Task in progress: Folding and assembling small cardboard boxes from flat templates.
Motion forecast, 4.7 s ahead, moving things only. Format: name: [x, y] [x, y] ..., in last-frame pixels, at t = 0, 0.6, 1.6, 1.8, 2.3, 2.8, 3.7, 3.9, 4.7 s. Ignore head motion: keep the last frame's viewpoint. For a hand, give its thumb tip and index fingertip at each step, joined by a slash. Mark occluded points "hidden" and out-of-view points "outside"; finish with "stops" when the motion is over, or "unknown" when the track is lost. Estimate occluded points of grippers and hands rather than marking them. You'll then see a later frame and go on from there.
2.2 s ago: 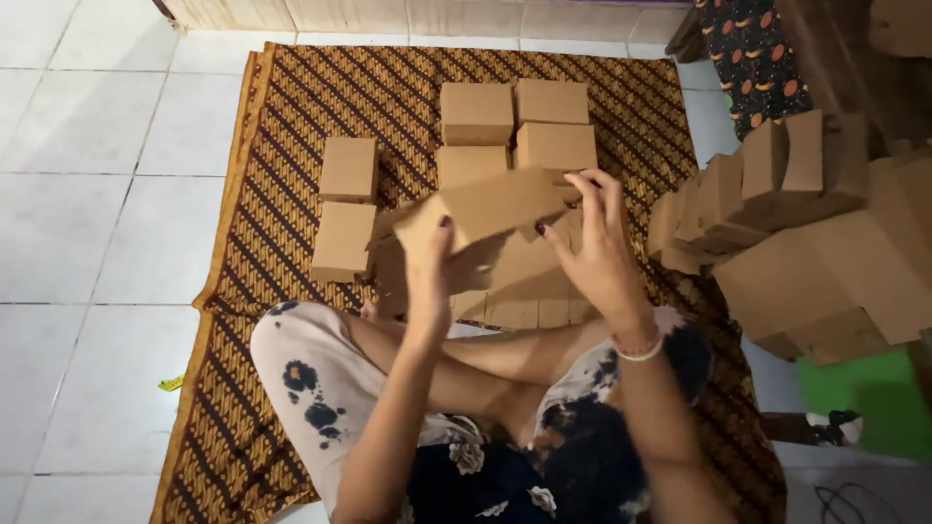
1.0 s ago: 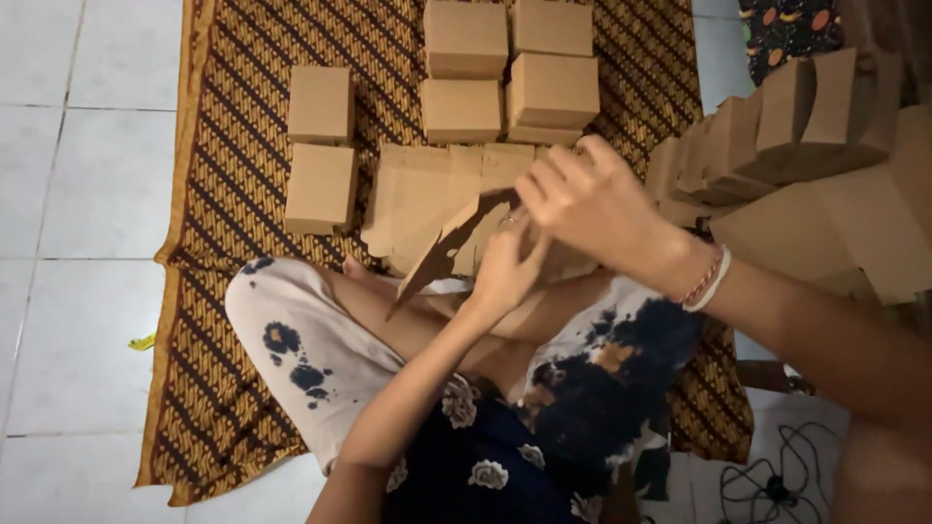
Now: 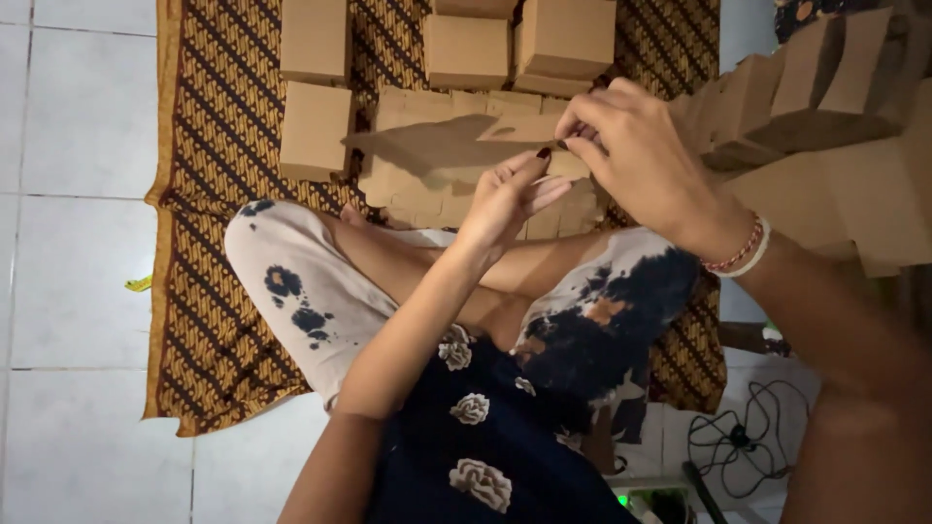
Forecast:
brown cardboard box template: [473, 148] [463, 144] [459, 141] [461, 145] [458, 149] [466, 152] [484, 193] [507, 197] [495, 183]
left hand: [539, 164]/[556, 161] [532, 160]/[543, 160] [524, 157]/[535, 150] [524, 160]/[528, 156] [522, 153]/[534, 153] [537, 157]/[535, 172] [503, 179]/[530, 170] [439, 155]/[497, 181] [487, 177]/[484, 160]
right hand: [572, 138]/[563, 129] [568, 132]/[563, 131] [560, 135]/[555, 133] [561, 137]/[557, 133] [559, 145]/[557, 135] [551, 167]/[546, 141] [544, 152]/[550, 152] [551, 161]/[553, 165] [569, 140]/[559, 141]

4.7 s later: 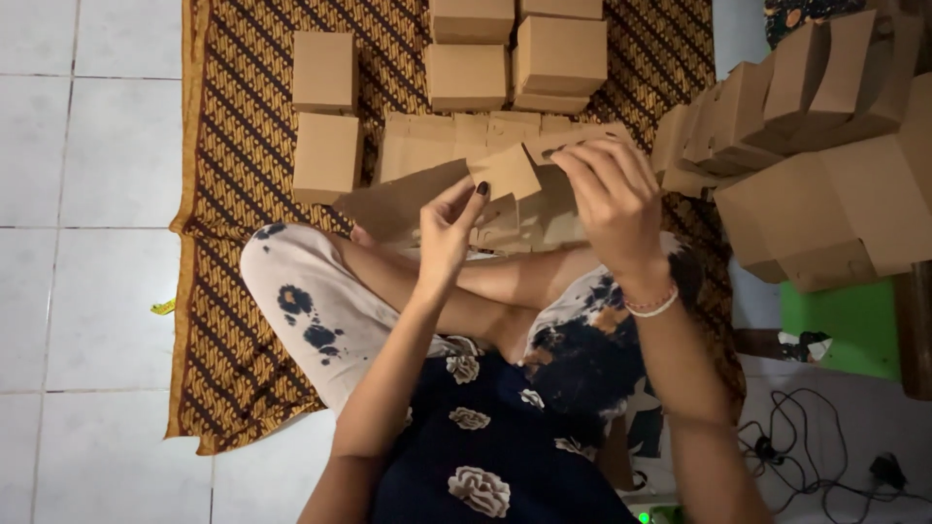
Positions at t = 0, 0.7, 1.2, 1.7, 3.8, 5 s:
brown cardboard box template: [495, 196] [477, 189] [468, 205] [461, 207] [457, 197] [488, 227]
left hand: [488, 191]/[484, 175] [492, 196]/[484, 189] [473, 224]/[491, 201] [471, 232]/[485, 212] [507, 221]/[498, 210] [486, 186]/[492, 208]
right hand: [565, 156]/[556, 156] [538, 168]/[531, 165] [526, 173]/[524, 175] [523, 179]/[520, 181] [498, 222]/[497, 204] [528, 186]/[527, 192]

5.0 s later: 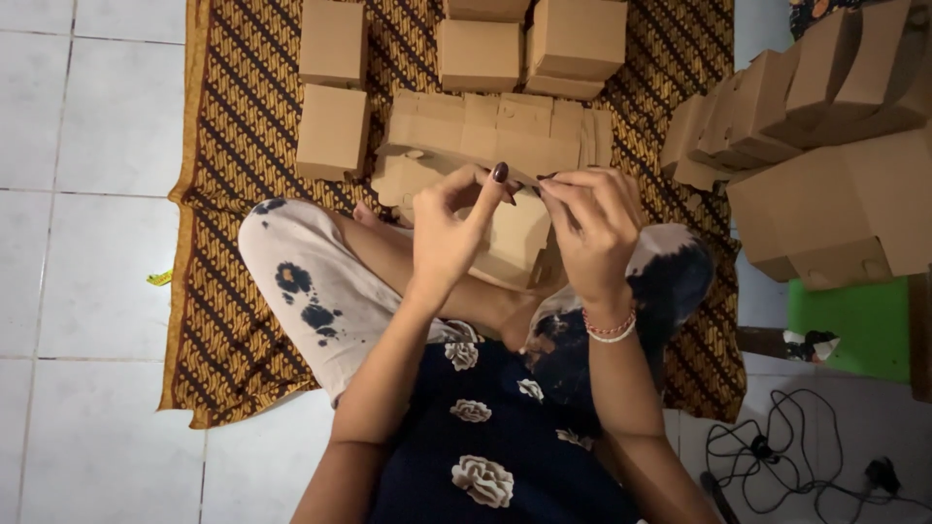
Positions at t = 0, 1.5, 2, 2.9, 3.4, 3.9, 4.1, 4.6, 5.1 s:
brown cardboard box template: [502, 218] [528, 194] [520, 180] [509, 171] [492, 173] [482, 172] [485, 181] [534, 178] [574, 149]
left hand: [503, 176]/[507, 199] [523, 191]/[525, 171] [530, 196]/[540, 174] [529, 192]/[528, 167] [533, 205]/[534, 171] [538, 205]/[527, 158] [554, 216]/[546, 172] [506, 199]/[513, 177] [470, 211]/[428, 156]
right hand: [545, 177]/[544, 184] [575, 167]/[588, 176] [563, 168]/[577, 176] [549, 179]/[558, 174] [557, 173]/[563, 172] [540, 185]/[538, 173] [551, 182]/[552, 171] [627, 173]/[632, 174] [706, 189]/[727, 187]

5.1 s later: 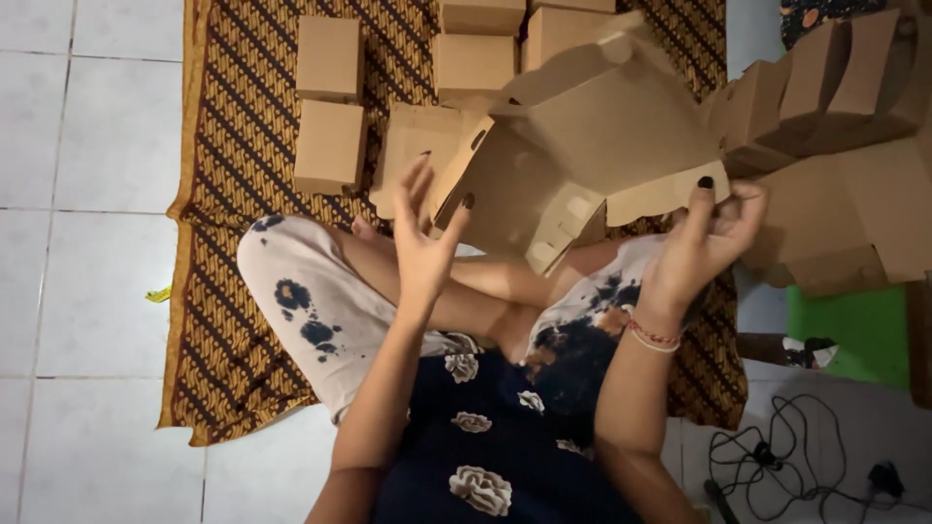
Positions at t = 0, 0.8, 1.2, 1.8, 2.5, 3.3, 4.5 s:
brown cardboard box template: [568, 153] [517, 217] [508, 245] [508, 259] [506, 263] [521, 243] [515, 212]
left hand: [465, 215]/[424, 162] [468, 236]/[468, 183] [464, 244]/[476, 188] [439, 219]/[455, 172] [480, 228]/[490, 185] [504, 215]/[481, 170] [530, 222]/[537, 214]
right hand: [699, 191]/[720, 188] [556, 192]/[584, 138] [567, 196]/[554, 177] [549, 219]/[526, 219] [536, 227]/[537, 208] [553, 212]/[557, 212] [551, 195]/[553, 192]

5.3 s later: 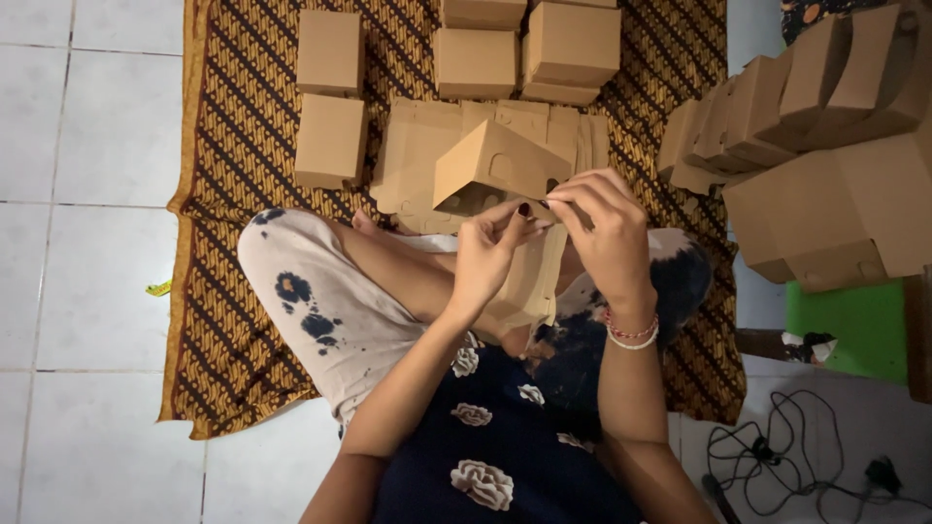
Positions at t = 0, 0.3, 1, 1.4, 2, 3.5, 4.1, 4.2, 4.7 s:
brown cardboard box template: [517, 211] [518, 211] [515, 207] [516, 208] [514, 207] [515, 206] [514, 205] [514, 206] [498, 187]
left hand: [524, 210]/[531, 199] [522, 210]/[528, 199] [516, 213]/[528, 208] [516, 215]/[527, 214] [532, 231]/[526, 209] [528, 227]/[523, 203] [512, 216]/[520, 206] [515, 212]/[521, 204] [495, 193]/[485, 202]
right hand: [546, 194]/[553, 194] [541, 194]/[549, 197] [533, 203]/[541, 206] [530, 211]/[542, 217] [537, 208]/[546, 211] [535, 203]/[541, 203] [532, 211]/[541, 210] [533, 211]/[541, 209] [531, 213]/[523, 186]

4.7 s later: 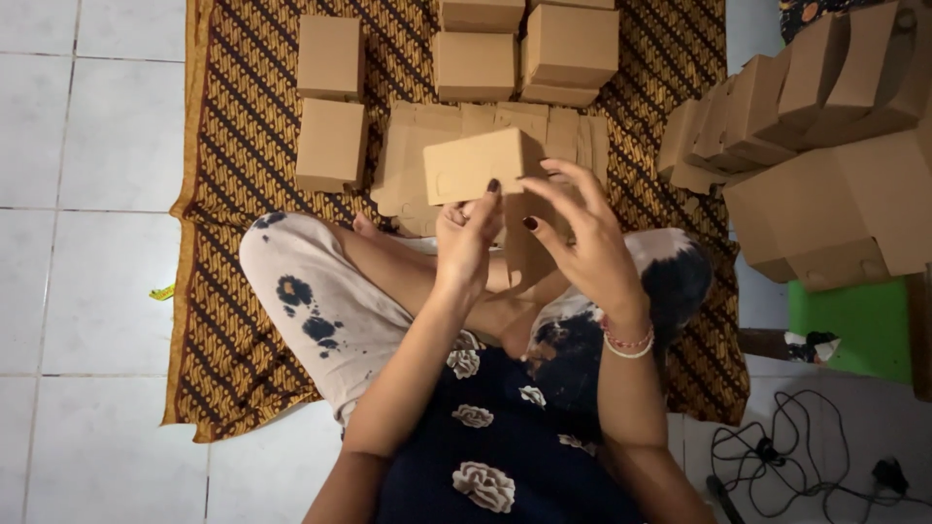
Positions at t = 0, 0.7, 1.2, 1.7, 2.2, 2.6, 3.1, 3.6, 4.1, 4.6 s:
brown cardboard box template: [495, 189] [445, 182] [460, 195] [486, 218] [485, 217] [490, 202] [476, 212] [468, 211] stops
left hand: [493, 195]/[483, 204] [456, 176]/[461, 187] [472, 197]/[460, 187] [489, 208]/[488, 201] [539, 235]/[528, 229] [534, 219]/[535, 225] [515, 201]/[525, 195] [509, 203]/[518, 198] stops
right hand: [528, 214]/[520, 187] [521, 232]/[528, 222] [540, 222]/[546, 220] [531, 199]/[548, 204] [535, 193]/[551, 197] [542, 177]/[555, 180] [527, 178]/[535, 165] stops

